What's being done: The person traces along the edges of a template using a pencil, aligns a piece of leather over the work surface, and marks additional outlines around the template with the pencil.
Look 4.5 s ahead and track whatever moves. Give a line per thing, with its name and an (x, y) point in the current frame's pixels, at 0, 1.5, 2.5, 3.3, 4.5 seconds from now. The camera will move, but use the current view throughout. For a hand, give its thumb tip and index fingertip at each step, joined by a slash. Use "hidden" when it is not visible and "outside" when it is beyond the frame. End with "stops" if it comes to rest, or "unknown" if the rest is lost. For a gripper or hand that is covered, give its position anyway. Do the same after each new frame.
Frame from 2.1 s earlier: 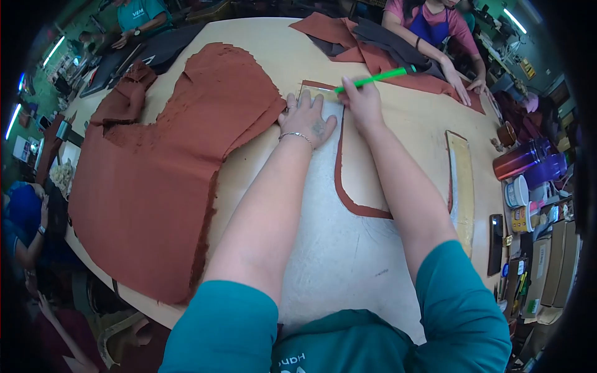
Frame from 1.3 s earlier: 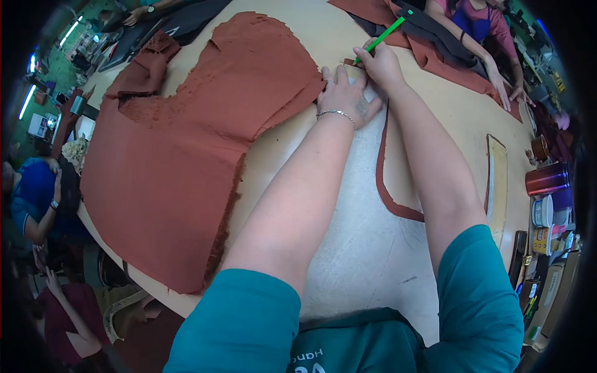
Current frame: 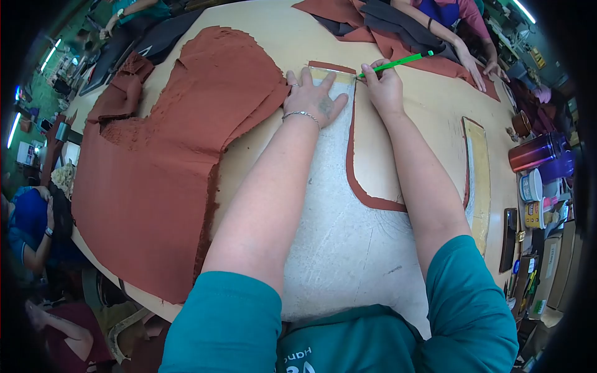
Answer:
green pencil: (395, 63) (375, 48) (391, 73) (382, 81) (401, 186)
left hand: (344, 98)/(331, 74) (346, 100)/(331, 74) (342, 121)/(340, 100) unknown
right hand: (363, 66)/(370, 70) (355, 71)/(361, 69) (364, 74)/(365, 76) (360, 79)/(362, 79) (364, 195)/(369, 191)

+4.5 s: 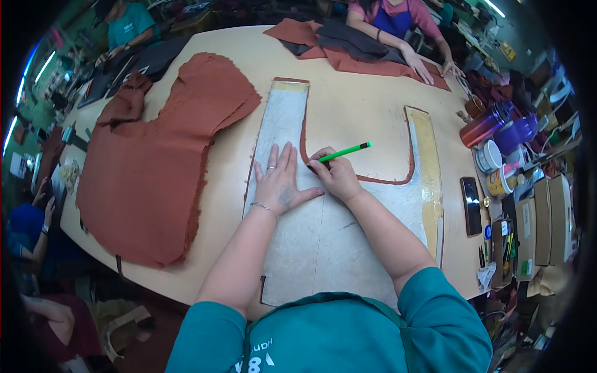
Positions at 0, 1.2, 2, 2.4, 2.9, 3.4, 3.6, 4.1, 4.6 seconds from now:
green pencil: (340, 154) (368, 161) (403, 160) (406, 164) (428, 128) (426, 89) (437, 103) (348, 145) (405, 160)
left hand: (318, 193)/(291, 149) (320, 195)/(290, 147) (326, 198)/(322, 161) (393, 236)/(395, 207) (394, 235)/(395, 205) (394, 234)/(395, 204) (394, 234)/(395, 204) (337, 214)/(330, 192) (337, 214)/(330, 186)
right hand: (312, 162)/(316, 160) (343, 175)/(347, 171) (384, 173)/(386, 171) (387, 176)/(388, 173) (416, 145)/(416, 146) (410, 99)/(410, 100) (421, 100)/(419, 101) (323, 159)/(327, 158) (380, 172)/(381, 173)

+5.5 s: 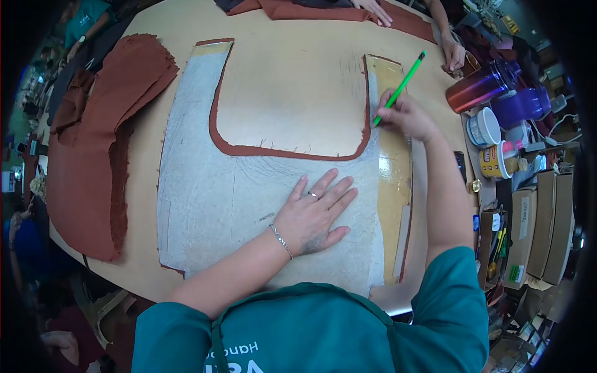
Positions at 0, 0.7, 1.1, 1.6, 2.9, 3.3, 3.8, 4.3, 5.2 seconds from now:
green pencil: (399, 90) (371, 73) (251, 113) (389, 144) (429, 92) (368, 151) (251, 104) (317, 136) (401, 92)
left hand: (343, 229)/(352, 192) (328, 219)/(333, 205) (230, 197)/(222, 176) (233, 198)/(228, 172) (356, 230)/(363, 196) (210, 164)/(202, 136) (222, 175)/(195, 131) (224, 175)/(197, 131) (345, 236)/(356, 195)
right hand: (378, 110)/(380, 107) (333, 79)/(337, 81) (216, 135)/(226, 135) (350, 150)/(353, 149) (400, 85)/(401, 88) (322, 151)/(331, 146) (214, 115)/(222, 115) (282, 153)/(288, 150) (376, 116)/(380, 114)

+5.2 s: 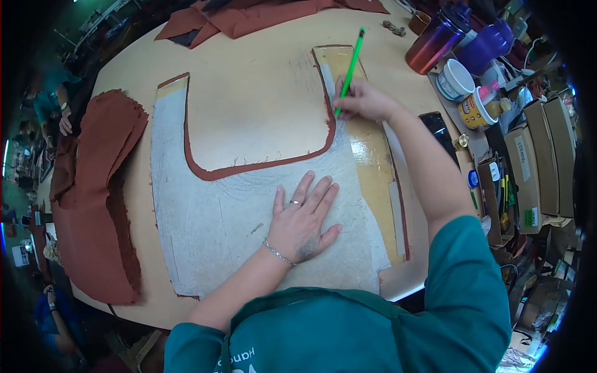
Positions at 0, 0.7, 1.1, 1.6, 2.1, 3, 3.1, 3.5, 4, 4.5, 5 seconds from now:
green pencil: (351, 73) (362, 28) (345, 22) (368, 24) (331, 23) (400, 65) (399, 59) (404, 73) (408, 86) (423, 121) (433, 197)
left hand: (335, 227)/(333, 186) (337, 116)/(333, 96) (340, 82)/(330, 56) (342, 82)/(331, 56) (343, 83)/(330, 58) (358, 101)/(343, 66) (358, 102)/(343, 66) (358, 100)/(342, 64) (359, 103)/(341, 68) (359, 101)/(348, 69) (390, 205)/(384, 151)
right hand: (333, 103)/(338, 100) (334, 28)/(338, 33) (321, 33)/(330, 35) (342, 31)/(350, 34) (319, 36)/(328, 34) (367, 62)/(374, 64) (368, 64)/(375, 66) (371, 74)/(376, 74) (377, 86)/(382, 87) (391, 123)/(397, 125) (405, 190)/(411, 191)

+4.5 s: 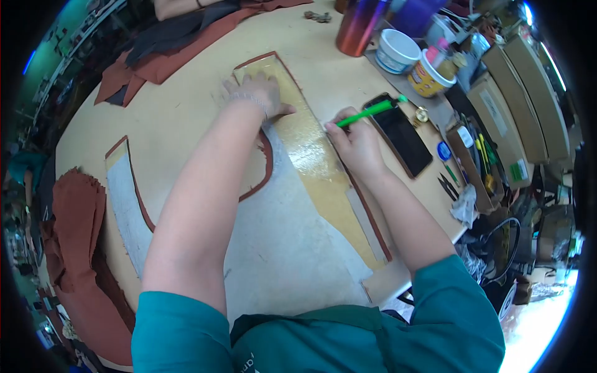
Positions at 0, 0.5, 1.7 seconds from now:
green pencil: (365, 114) (398, 193) (407, 208)
left hand: (292, 112)/(272, 81) (351, 215)/(329, 161) (359, 236)/(350, 204)
right hand: (328, 128)/(336, 127) (363, 197)/(371, 195) (379, 230)/(385, 224)

